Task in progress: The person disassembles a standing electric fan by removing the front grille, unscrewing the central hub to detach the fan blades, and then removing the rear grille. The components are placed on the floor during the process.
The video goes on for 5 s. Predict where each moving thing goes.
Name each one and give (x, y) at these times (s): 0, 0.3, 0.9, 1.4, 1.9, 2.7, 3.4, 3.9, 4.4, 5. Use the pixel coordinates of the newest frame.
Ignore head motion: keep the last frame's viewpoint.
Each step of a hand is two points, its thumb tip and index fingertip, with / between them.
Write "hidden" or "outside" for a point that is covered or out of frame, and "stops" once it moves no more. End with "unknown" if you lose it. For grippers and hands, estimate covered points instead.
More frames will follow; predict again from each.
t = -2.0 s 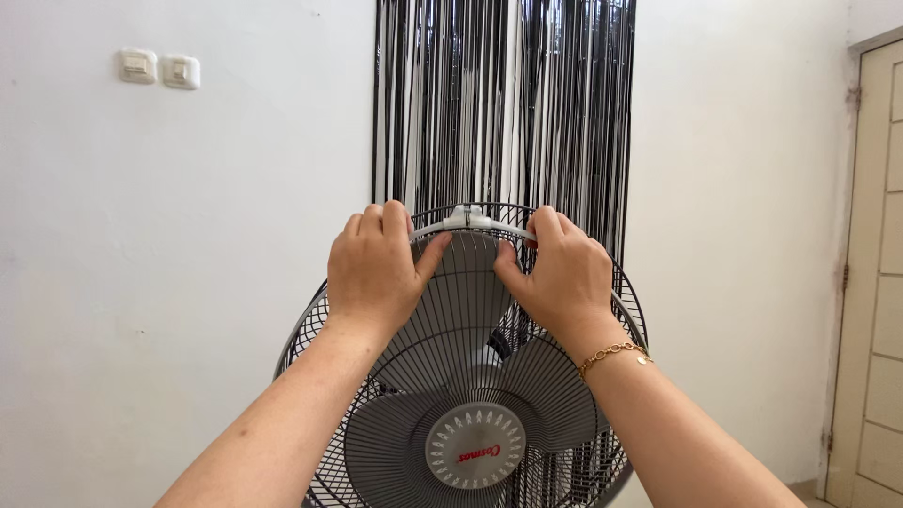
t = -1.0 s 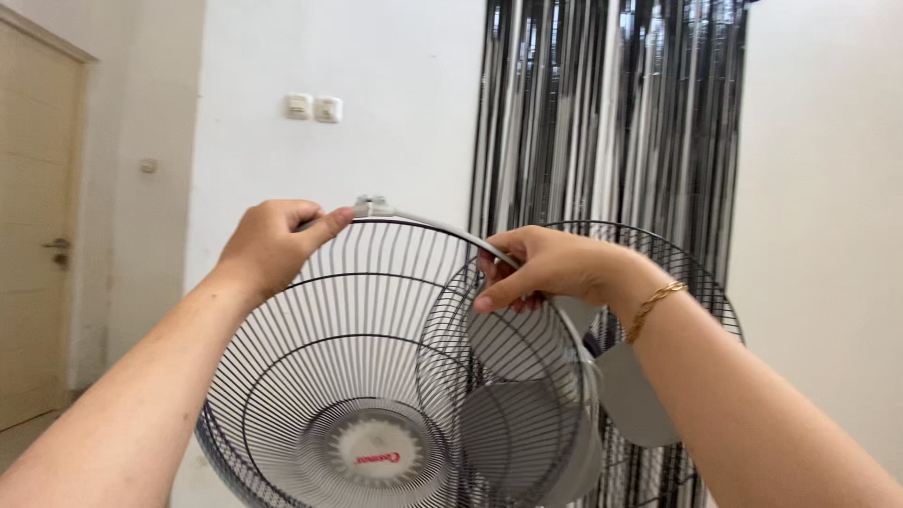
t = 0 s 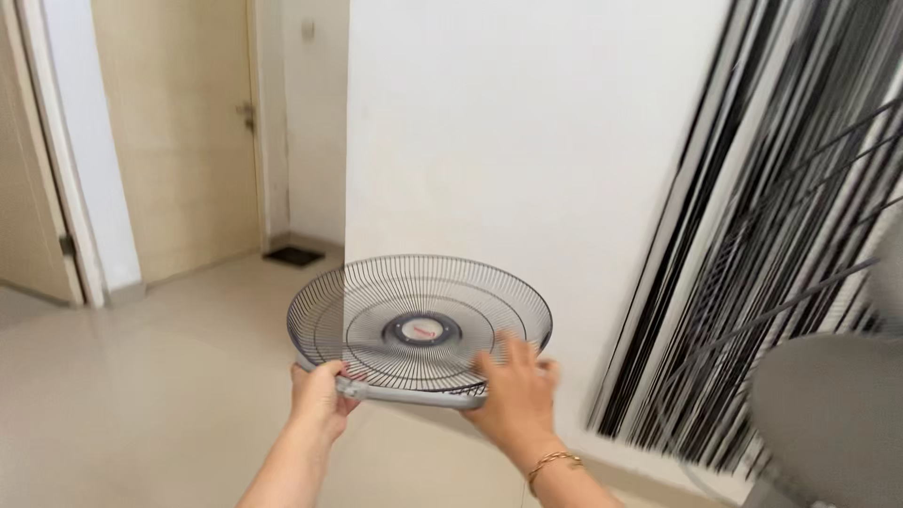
round wire front fan grille: (420, 327) (405, 403) outside outside outside outside hidden hidden hidden hidden
small translucent fan hub cap: outside outside outside outside outside outside outside (789, 312) (837, 338) (819, 300)
left hand: (342, 370)/(324, 360) (351, 466)/(311, 439) outside outside outside (365, 493)/(349, 482) (642, 334)/(647, 287) (726, 314)/(742, 206) (717, 308)/(738, 228) (718, 304)/(753, 236)
right hand: (468, 408)/(478, 363) (480, 455)/(480, 467) outside outside outside outside (672, 387)/(666, 357) (742, 306)/(762, 252) (738, 301)/(758, 262) (746, 296)/(787, 269)

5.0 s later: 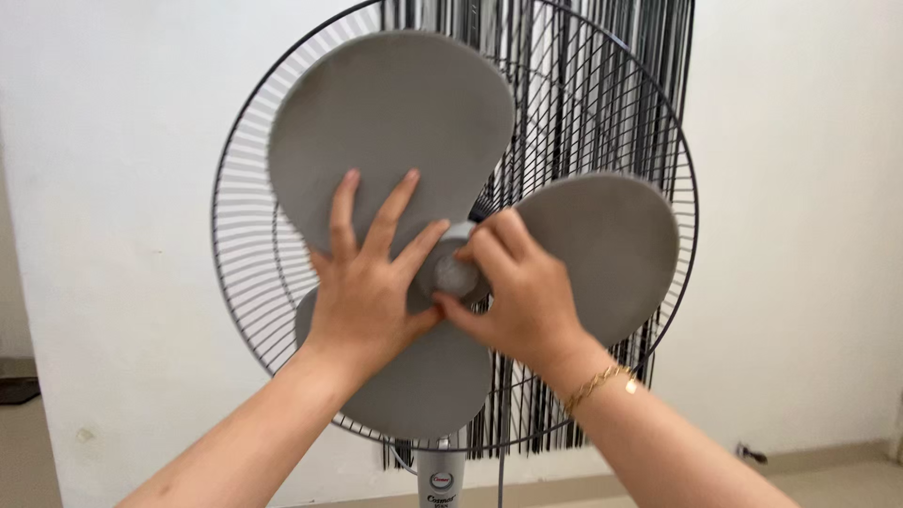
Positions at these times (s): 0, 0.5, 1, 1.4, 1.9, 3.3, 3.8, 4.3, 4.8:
small translucent fan hub cap: (454, 272) (450, 274) (447, 272) (457, 254) (447, 255) (445, 266) (438, 276) stops
left hand: (434, 311)/(437, 232) (440, 312)/(447, 229) (438, 313)/(449, 220) (448, 288)/(437, 213) (448, 298)/(436, 215) (442, 310)/(435, 218) (437, 313)/(436, 222) (437, 303)/(442, 221) (431, 306)/(445, 228)
right hand: (446, 295)/(466, 256) (453, 301)/(466, 259) (452, 298)/(459, 253) (430, 260)/(479, 275) (428, 270)/(478, 258) (445, 291)/(468, 251) (455, 311)/(437, 260) (431, 295)/(433, 239) (430, 290)/(441, 248)

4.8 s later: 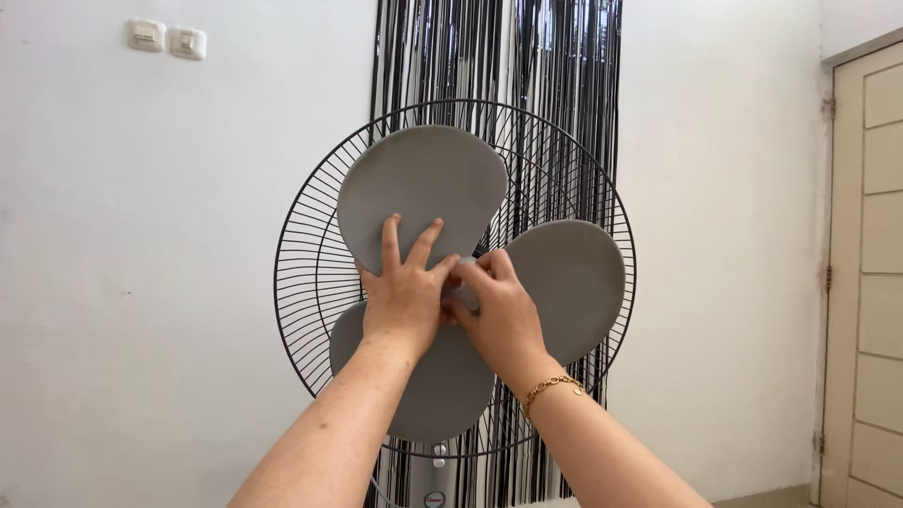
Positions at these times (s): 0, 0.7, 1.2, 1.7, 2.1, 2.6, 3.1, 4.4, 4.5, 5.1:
right hand: (448, 303)/(458, 270) (462, 315)/(455, 276) (454, 311)/(449, 280) (453, 301)/(449, 274) (454, 303)/(480, 281) (454, 299)/(481, 278) (457, 303)/(471, 271) (451, 296)/(473, 271) (450, 292)/(477, 270) (451, 295)/(480, 274)

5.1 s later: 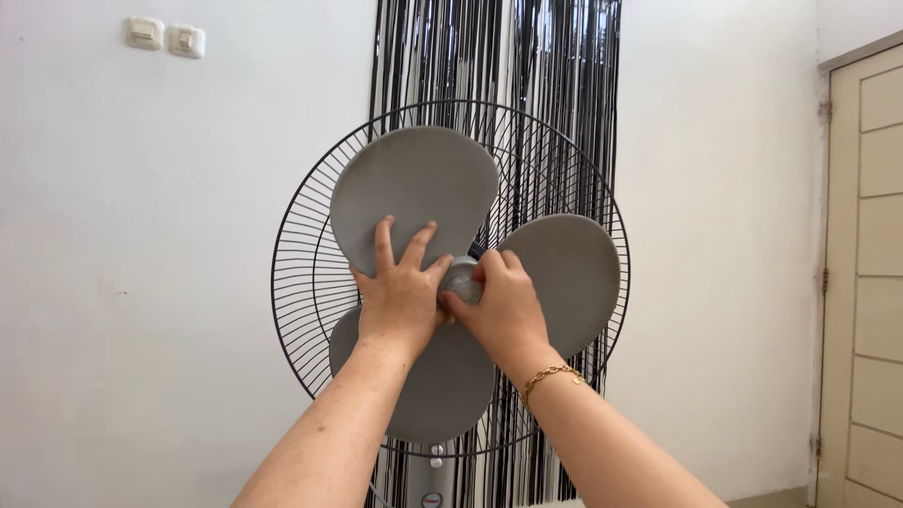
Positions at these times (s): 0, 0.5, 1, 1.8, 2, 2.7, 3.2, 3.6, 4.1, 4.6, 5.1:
right hand: (449, 300)/(478, 279) (454, 303)/(482, 286) (469, 316)/(468, 281) (452, 301)/(487, 301) (448, 303)/(457, 274) (452, 308)/(456, 282) (444, 294)/(454, 272) (453, 290)/(485, 287) (466, 309)/(470, 277) (461, 316)/(455, 289) (447, 301)/(454, 277)

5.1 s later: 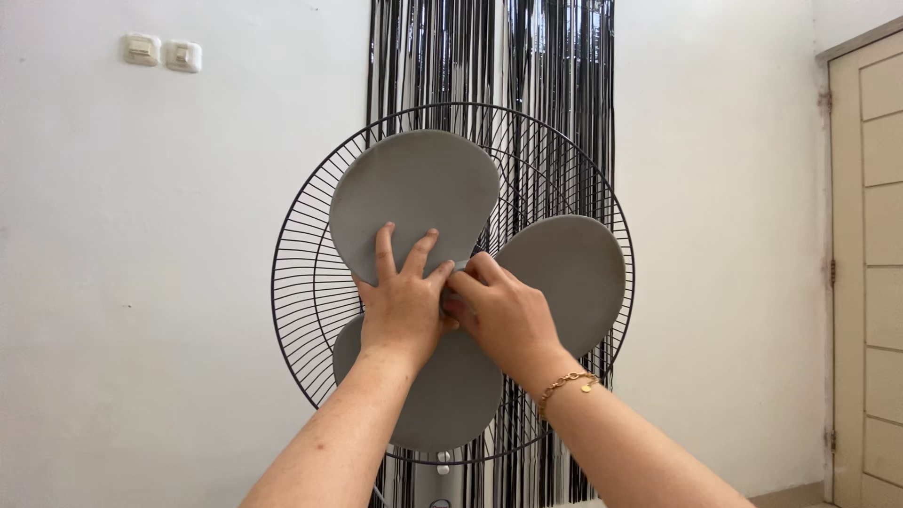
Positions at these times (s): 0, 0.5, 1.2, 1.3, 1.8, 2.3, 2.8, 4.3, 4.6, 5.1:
right hand: (450, 305)/(456, 281) (454, 304)/(485, 287) (452, 300)/(474, 271) (447, 303)/(455, 275) (455, 299)/(482, 281) (471, 313)/(469, 282) (469, 321)/(449, 299) (454, 305)/(490, 302) (461, 279)/(483, 329) (460, 324)/(461, 286)

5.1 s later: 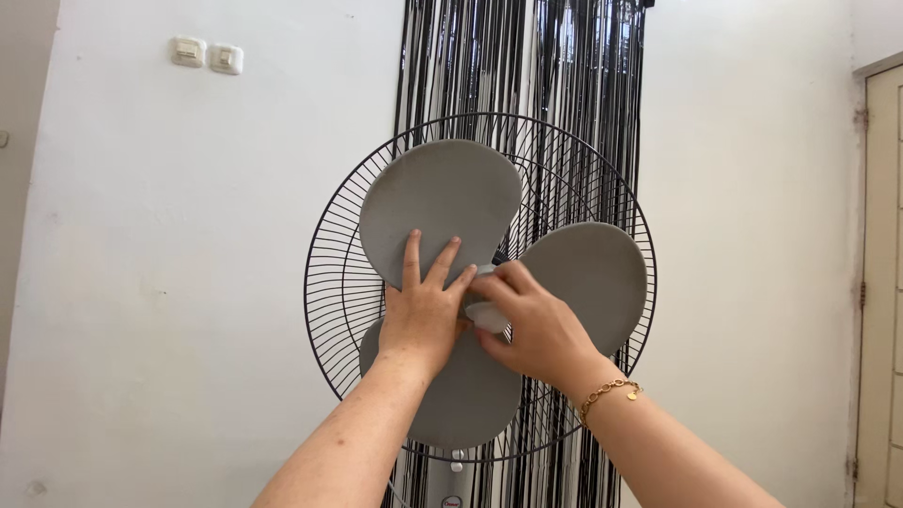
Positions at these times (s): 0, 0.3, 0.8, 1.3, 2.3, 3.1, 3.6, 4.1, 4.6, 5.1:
small translucent fan hub cap: (488, 309) (498, 304) (503, 296) (443, 298) outside outside hidden hidden hidden hidden
left hand: (463, 326)/(469, 267) (463, 331)/(468, 263) (466, 328)/(450, 266) (427, 298)/(429, 298) outside outside outside (317, 474)/(312, 450) (435, 313)/(418, 279) (340, 308)/(362, 270)
right hand: (481, 328)/(483, 291) (481, 311)/(494, 282) (507, 283)/(512, 277) (454, 282)/(447, 282) outside outside outside outside/(320, 501) (505, 337)/(477, 293) (515, 307)/(488, 274)

